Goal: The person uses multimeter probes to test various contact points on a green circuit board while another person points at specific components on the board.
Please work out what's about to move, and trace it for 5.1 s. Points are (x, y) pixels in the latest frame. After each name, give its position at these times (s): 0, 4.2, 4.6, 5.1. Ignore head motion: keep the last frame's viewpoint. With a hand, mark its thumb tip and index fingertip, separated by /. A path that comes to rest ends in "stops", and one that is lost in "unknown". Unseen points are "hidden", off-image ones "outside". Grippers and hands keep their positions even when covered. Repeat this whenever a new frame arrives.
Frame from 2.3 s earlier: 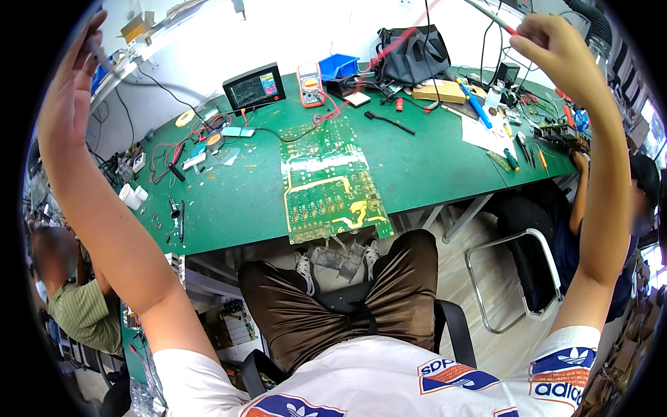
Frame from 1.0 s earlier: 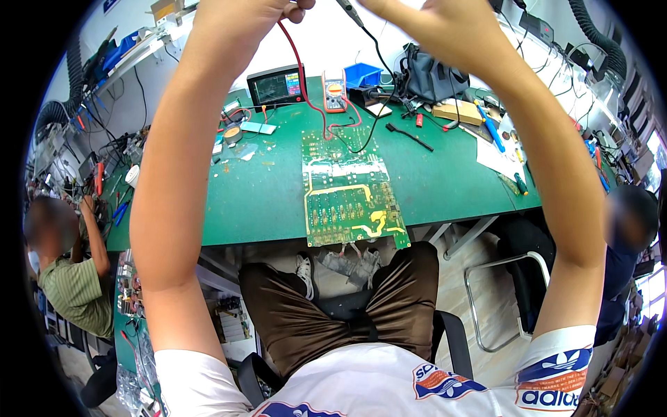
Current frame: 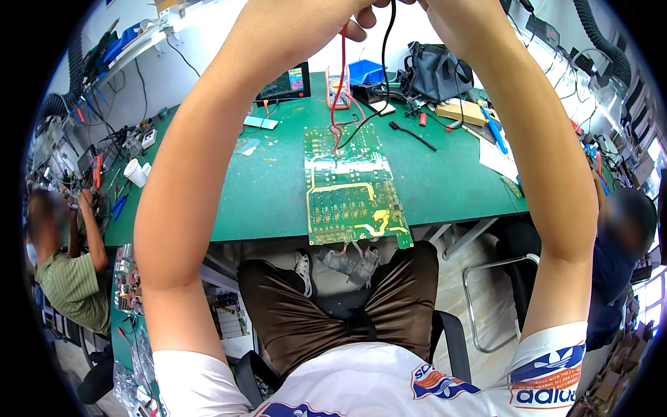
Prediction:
red multimeter probe: hidden (248, 116) (255, 196) (239, 220)
black multimeter probe: hidden (491, 183) (467, 238) (443, 258)
left hand: outside (253, 127)/(260, 104) (257, 200)/(260, 185) (247, 239)/(251, 230)
right hand: outside (496, 162)/(489, 166) (478, 208)/(467, 216) (463, 230)/(449, 240)

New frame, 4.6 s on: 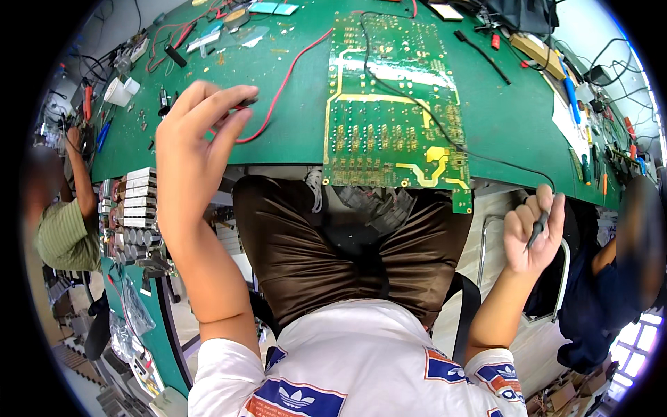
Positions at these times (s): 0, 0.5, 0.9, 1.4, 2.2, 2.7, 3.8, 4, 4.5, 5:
red multimeter probe: (238, 107) (219, 141) (229, 159) (369, 207) (385, 234) (272, 179) (279, 134) (280, 139) (285, 155) (297, 123)
black multimeter probe: (538, 227) (505, 247) (513, 245) (518, 211) (471, 269) (474, 248) (402, 215) (405, 215) (429, 217) (444, 215)
left hand: (242, 113)/(247, 89) (231, 168)/(238, 153) (242, 178)/(237, 154) (395, 274)/(393, 237) (387, 300)/(395, 263) (314, 217)/(311, 198) (293, 142)/(303, 142) (291, 145)/(301, 147) (297, 157)/(305, 156) (309, 132)/(314, 122)
right hand: (561, 194)/(548, 201) (541, 221)/(521, 225) (538, 216)/(522, 232) (546, 224)/(519, 270) (500, 275)/(465, 310) (492, 252)/(449, 290) (397, 227)/(399, 207) (403, 227)/(404, 208) (434, 228)/(429, 209) (453, 222)/(443, 208)

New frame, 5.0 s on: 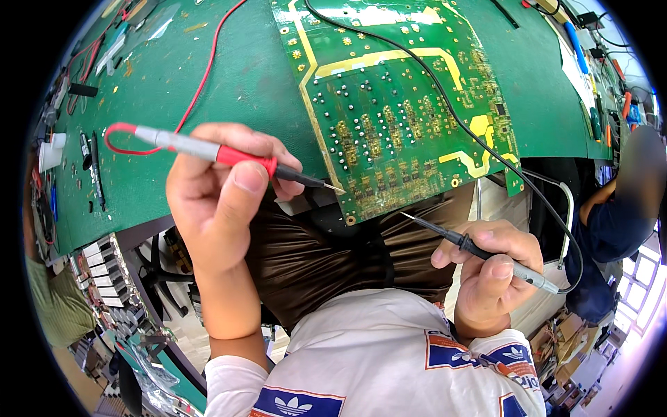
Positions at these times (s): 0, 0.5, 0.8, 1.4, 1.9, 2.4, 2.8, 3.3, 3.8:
red multimeter probe: (229, 156) (257, 136) (256, 133) (263, 149) (260, 138) (262, 146) (263, 152) (263, 152) (261, 147)
black multimeter probe: (479, 251) (449, 262) (467, 264) (451, 265) (455, 259) (448, 261) stops
left hand: (254, 169)/(259, 139) (280, 154)/(289, 134) (271, 149)/(280, 125) (296, 174)/(304, 151) (286, 161)/(297, 143) (292, 170)/(301, 147) (291, 175)/(296, 152) (291, 174)/(294, 151) (289, 170)/(298, 147)
right hand: (494, 267)/(476, 235) (426, 271)/(452, 251) (440, 278)/(469, 249) (430, 278)/(433, 249) (432, 271)/(436, 239) (428, 271)/(432, 240) (426, 271)/(428, 243) (430, 269)/(432, 240) (424, 269)/(430, 242)

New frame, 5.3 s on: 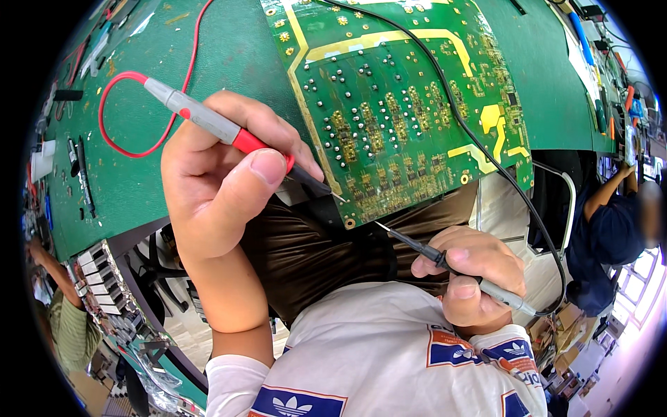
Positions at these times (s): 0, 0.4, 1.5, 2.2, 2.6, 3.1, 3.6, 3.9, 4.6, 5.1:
red multimeter probe: (240, 138) (240, 139) (247, 133) (244, 227) (245, 228) (246, 230) (255, 257) (262, 276) (258, 271) (255, 265)
black multimeter probe: (459, 270) (453, 269) (450, 256) (451, 256) (453, 255) (454, 255) (455, 260) (460, 257) (452, 250) (454, 245)
left hand: (265, 159)/(273, 133) (265, 161)/(272, 134) (271, 156)/(275, 133) (293, 244)/(287, 208) (292, 240)/(283, 206) (295, 235)/(282, 207) (314, 257)/(289, 225) (320, 265)/(290, 238) (307, 269)/(279, 234) (304, 254)/(283, 235)
right hand: (441, 286)/(446, 253) (433, 283)/(437, 253) (445, 263)/(436, 237) (448, 268)/(438, 233) (449, 268)/(439, 233) (447, 267)/(438, 234) (443, 270)/(439, 236) (449, 263)/(441, 233) (447, 259)/(438, 227) (449, 255)/(439, 223)

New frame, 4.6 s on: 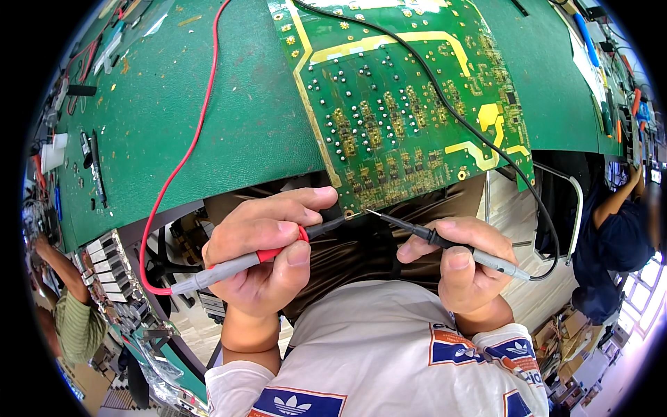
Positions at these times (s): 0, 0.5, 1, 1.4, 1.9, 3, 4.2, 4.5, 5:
red multimeter probe: (261, 256) (258, 252) (262, 259) (277, 254) (275, 246) (293, 281) (279, 285) (278, 281) (293, 235)
black multimeter probe: (450, 245) (452, 240) (455, 247) (454, 252) (436, 230) (448, 270) (451, 263) (454, 260) (428, 248)
left hand: (306, 256)/(281, 222) (305, 243)/(285, 224) (313, 243)/(294, 227) (319, 232)/(306, 225) (312, 224)/(303, 222) (336, 250)/(318, 242) (327, 263)/(303, 247) (321, 259)/(305, 244) (324, 224)/(315, 215)
right hand: (445, 254)/(437, 222) (447, 250)/(438, 219) (434, 244)/(434, 222) (424, 244)/(426, 228) (411, 236)/(410, 217) (422, 269)/(430, 239) (428, 270)/(431, 239) (431, 265)/(431, 233) (405, 258)/(404, 232)

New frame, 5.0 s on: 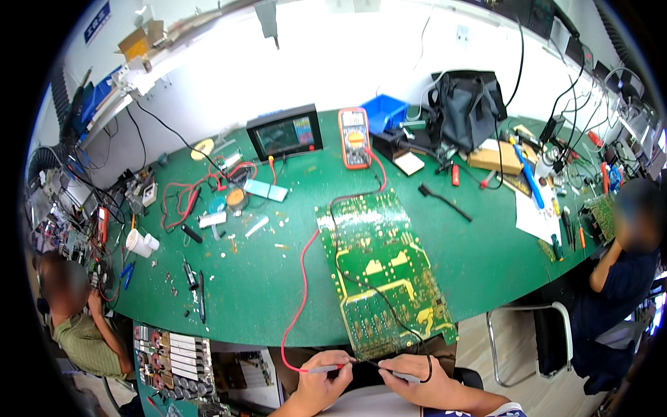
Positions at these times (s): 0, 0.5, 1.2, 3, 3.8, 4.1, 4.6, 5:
red multimeter probe: (335, 367) (338, 363) (337, 361) (336, 359) (332, 372) (329, 378) stops
black multimeter probe: (394, 372) (393, 370) (394, 369) hidden (401, 377) (406, 379) (406, 377) (413, 373)
left hand: (349, 365)/(346, 359) (352, 361)/(348, 356) (352, 360)/(347, 355) (350, 359)/(345, 353) (349, 368)/(345, 361) (346, 373)/(342, 365) (347, 377)/(339, 366) (345, 379)/(340, 368)

